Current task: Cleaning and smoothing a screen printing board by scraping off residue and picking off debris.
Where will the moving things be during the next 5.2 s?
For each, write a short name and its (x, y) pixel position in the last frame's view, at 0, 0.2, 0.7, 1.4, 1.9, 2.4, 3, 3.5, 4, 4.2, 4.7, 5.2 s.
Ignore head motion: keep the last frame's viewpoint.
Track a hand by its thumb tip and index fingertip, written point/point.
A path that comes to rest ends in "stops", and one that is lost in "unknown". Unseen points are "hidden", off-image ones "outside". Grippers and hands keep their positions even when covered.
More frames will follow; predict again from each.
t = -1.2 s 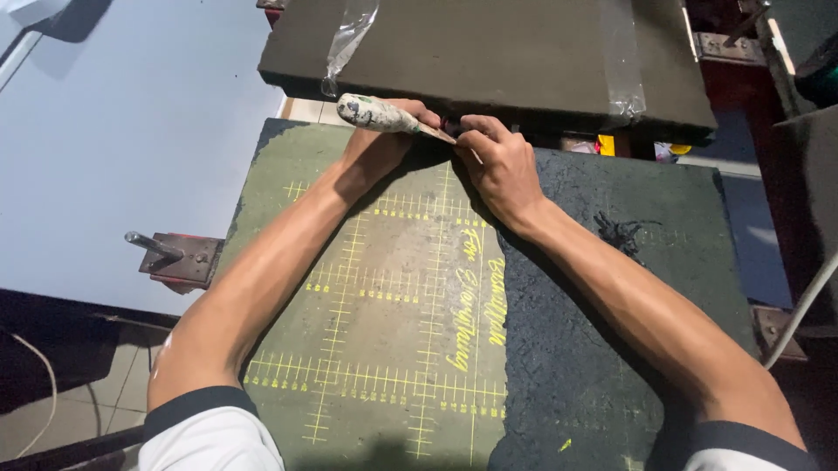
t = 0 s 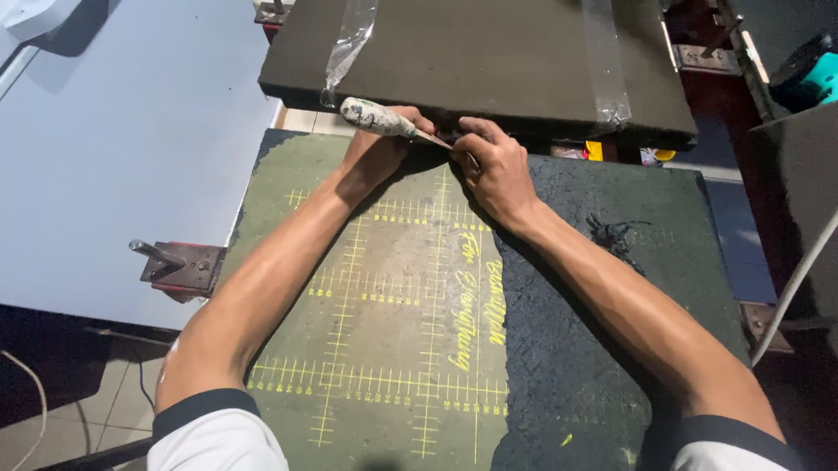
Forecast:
paint-stained white-handled scraper: (399, 126) (388, 131) (398, 140) (387, 126) (380, 125) (343, 108) stops
left hand: (413, 134)/(438, 132) (414, 132)/(434, 134) (412, 141)/(431, 141) (404, 135)/(431, 134) (410, 136)/(432, 136) (401, 109)/(417, 105) (404, 108)/(409, 106) (391, 121)/(411, 111) (380, 132)/(410, 112) (380, 135)/(410, 111) (383, 131)/(412, 113) (388, 127)/(411, 116)
right hand: (459, 147)/(455, 149) (467, 148)/(464, 142) (453, 165)/(456, 147) (453, 145)/(452, 150) (449, 150)/(451, 153) (451, 134)/(447, 138) (426, 133)/(441, 144) (435, 131)/(449, 152) (451, 129)/(470, 153) (455, 123)/(465, 148) (433, 139)/(451, 152) (445, 130)/(463, 152)

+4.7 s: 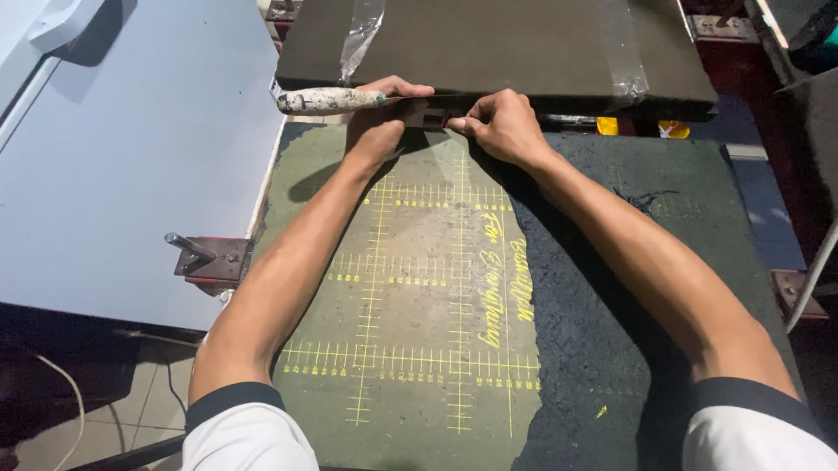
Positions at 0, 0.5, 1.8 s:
right hand: (449, 123)/(467, 134) (460, 114)/(479, 134) (469, 118)/(461, 130)

